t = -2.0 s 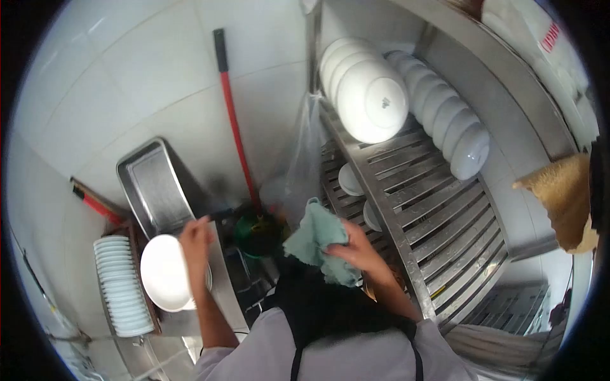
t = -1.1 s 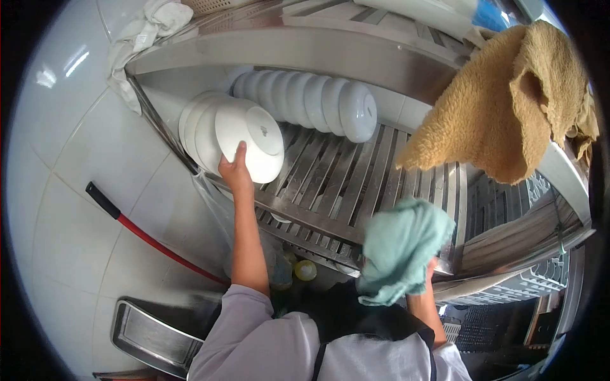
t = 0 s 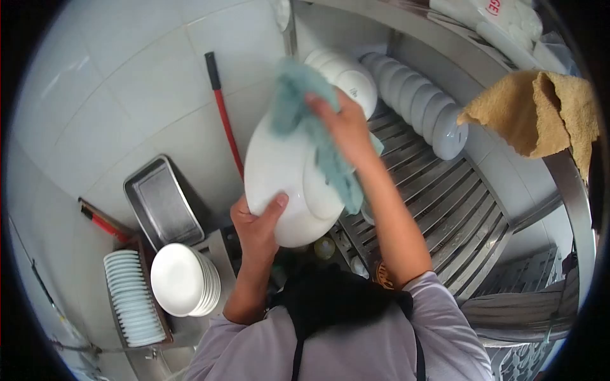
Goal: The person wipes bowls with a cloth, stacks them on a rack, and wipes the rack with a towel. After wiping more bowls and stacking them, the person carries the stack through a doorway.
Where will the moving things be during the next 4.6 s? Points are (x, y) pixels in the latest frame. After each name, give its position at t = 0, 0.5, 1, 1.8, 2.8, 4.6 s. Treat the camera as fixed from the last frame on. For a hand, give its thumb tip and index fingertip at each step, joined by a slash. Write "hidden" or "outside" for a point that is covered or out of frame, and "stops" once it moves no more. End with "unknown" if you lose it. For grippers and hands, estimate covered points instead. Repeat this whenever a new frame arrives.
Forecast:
light green cloth: (315, 129) (275, 166) (307, 240) (368, 184) (254, 179) (324, 248)
large shallow white bowl: (291, 181) (278, 220) (282, 164) (276, 184) (194, 234) (190, 271)
left hand: (281, 197)/(275, 182) (259, 211)/(259, 201) (304, 199)/(299, 197) (244, 223)/(229, 194) (204, 247)/(219, 236) (183, 256)/(190, 269)
right hand: (310, 102)/(313, 94) (274, 162)/(277, 129) (320, 204)/(300, 203) (366, 183)/(356, 184) (261, 190)/(242, 172) (332, 255)/(326, 231)

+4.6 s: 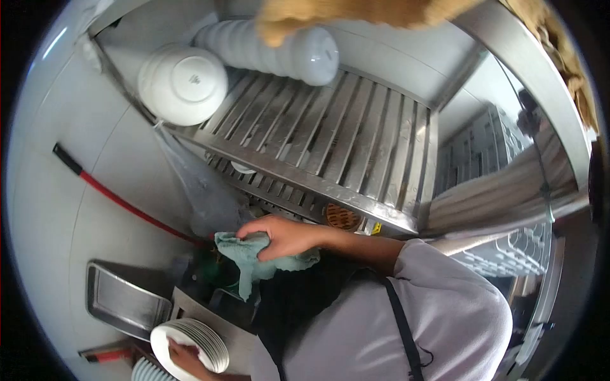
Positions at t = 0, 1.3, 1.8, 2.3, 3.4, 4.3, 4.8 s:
light green cloth: (250, 257) (398, 292) (404, 281) (416, 284) (387, 260) (418, 264) (424, 256)
long off-white towel: (488, 198) (476, 202) (450, 157) (463, 180) (460, 191) (456, 165) (457, 169)
left hand: (166, 338)/(181, 342) (395, 218)/(400, 206) (414, 173)/(425, 159) (432, 209)/(445, 201) (429, 217)/(436, 213) (411, 169)/(422, 156) (393, 119)/(392, 118)
right hand: (261, 259)/(240, 240) (397, 313)/(406, 283) (401, 304)/(410, 276) (417, 304)/(425, 276) (389, 280)/(391, 248) (418, 284)/(425, 252) (424, 276)/(431, 245)

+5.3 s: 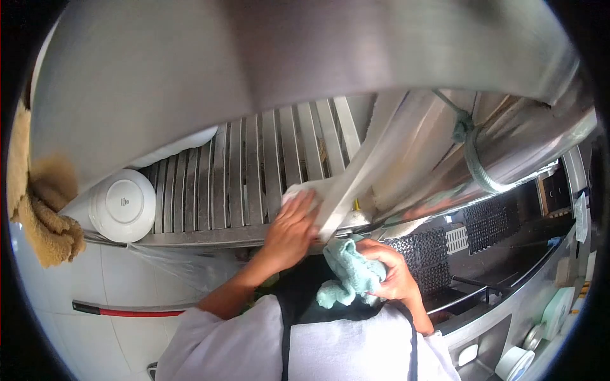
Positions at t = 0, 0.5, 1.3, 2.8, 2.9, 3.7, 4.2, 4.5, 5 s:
light green cloth: (351, 272) (349, 289) (358, 289) (244, 225) (174, 220) (258, 191) (344, 223) (302, 179) (289, 179)
long off-white towel: (348, 176) (361, 94) (405, 126) (401, 140) stops
small bluish-white bowl: (197, 136) (197, 136) (197, 136) (219, 152) (242, 130) (194, 220) (276, 170) (296, 173) (297, 169)
left hand: (317, 228)/(317, 205) (341, 131)/(336, 109) (389, 164)/(394, 150) (219, 165)/(215, 146) (233, 194)/(220, 166) (216, 275)/(201, 259) (290, 225)/(282, 220) (305, 215)/(306, 212) (290, 211)/(280, 202)
right hand: (361, 288)/(355, 257) (360, 305)/(353, 276) (363, 309)/(367, 277) (241, 256)/(256, 215) (185, 249)/(164, 218) (223, 168)/(212, 171) (346, 217)/(349, 192) (317, 189)/(313, 157) (291, 187)/(286, 169)

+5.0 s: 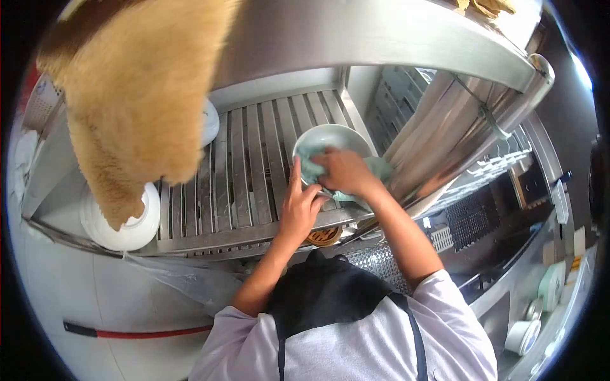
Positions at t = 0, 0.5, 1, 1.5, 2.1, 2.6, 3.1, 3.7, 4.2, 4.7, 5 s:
light green cloth: (324, 170) (336, 178) (330, 245) (332, 252) (213, 199) (185, 217) (224, 198) (288, 251) (393, 239) (350, 140) (346, 177)
small bluish-white bowl: (205, 122) (205, 122) (193, 124) hidden hidden (177, 147) (175, 177) (267, 160) (341, 156) stops
left hand: (327, 199)/(319, 190) (326, 199)/(317, 188) (171, 106)/(157, 101) (195, 99)/(184, 100) (182, 160)/(203, 145) (161, 187)/(172, 172) (181, 197)/(164, 182) (291, 215)/(267, 209) (346, 199)/(337, 189) (351, 189)/(342, 166) (344, 192)/(330, 178)
right hand: (326, 177)/(321, 162) (327, 178)/(325, 165) (333, 249)/(337, 226) (334, 261)/(343, 239) (233, 206)/(213, 180) (196, 227)/(181, 194) (221, 200)/(226, 170) (285, 201)/(273, 188) (402, 225)/(397, 211) (353, 135)/(369, 105) (336, 174)/(329, 162)

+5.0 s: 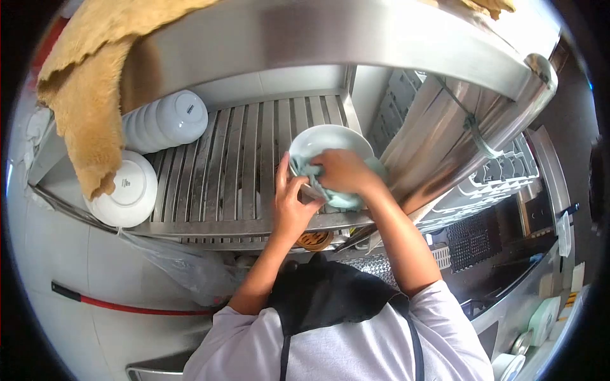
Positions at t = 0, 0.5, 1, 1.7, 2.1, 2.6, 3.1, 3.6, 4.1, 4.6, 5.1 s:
light green cloth: (329, 183) (319, 172) (315, 216) (286, 235) (192, 203) (182, 205) (233, 191) (276, 189) (340, 235) (375, 156) (322, 164)
small bluish-white bowl: (331, 160) (316, 168) hidden hidden (324, 158) stops
small bluish-white bowl: (182, 117) (184, 122) (186, 128) hidden hidden hidden (195, 178) (226, 172) (297, 148) (317, 150) (306, 148)
left hand: (324, 198)/(310, 182) (312, 196)/(293, 175) (158, 115)/(150, 108) (177, 122)/(174, 117) (171, 158)/(183, 149) (170, 181)/(174, 174) (197, 179)/(186, 176) (220, 246)/(194, 206) (308, 199)/(271, 196) (327, 190)/(315, 176) (314, 188)/(300, 171)
right hand: (319, 179)/(314, 167) (316, 167)/(310, 152) (327, 200)/(339, 177) (296, 223)/(300, 199) (179, 157)/(184, 133) (168, 169)/(164, 140) (218, 166)/(213, 154) (252, 151)/(242, 131) (349, 212)/(336, 198) (383, 144)/(397, 119) (307, 165)/(304, 144)

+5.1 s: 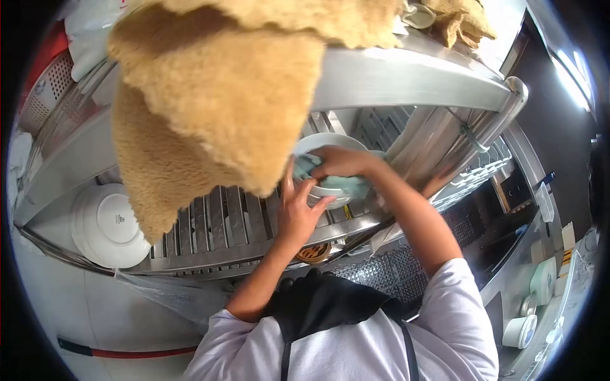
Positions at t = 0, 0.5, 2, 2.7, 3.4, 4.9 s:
light green cloth: (331, 177) (325, 185) (354, 240) (328, 253) (203, 187) (253, 250)
small bluish-white bowl: (330, 164) (308, 189) (271, 191) stops
small bluish-white bowl: hidden hidden (165, 174) (171, 165) (173, 199) (185, 192)
left hand: (331, 200)/(317, 186) (316, 196)/(298, 171) (147, 152)/(142, 150) (165, 143)/(156, 141) (151, 206)/(161, 196) (211, 238)/(189, 245)
right hand: (319, 180)/(310, 161) (309, 162)/(307, 140) (356, 239)/(367, 211) (324, 257)/(329, 224) (175, 174)/(175, 156) (244, 179)/(232, 191)

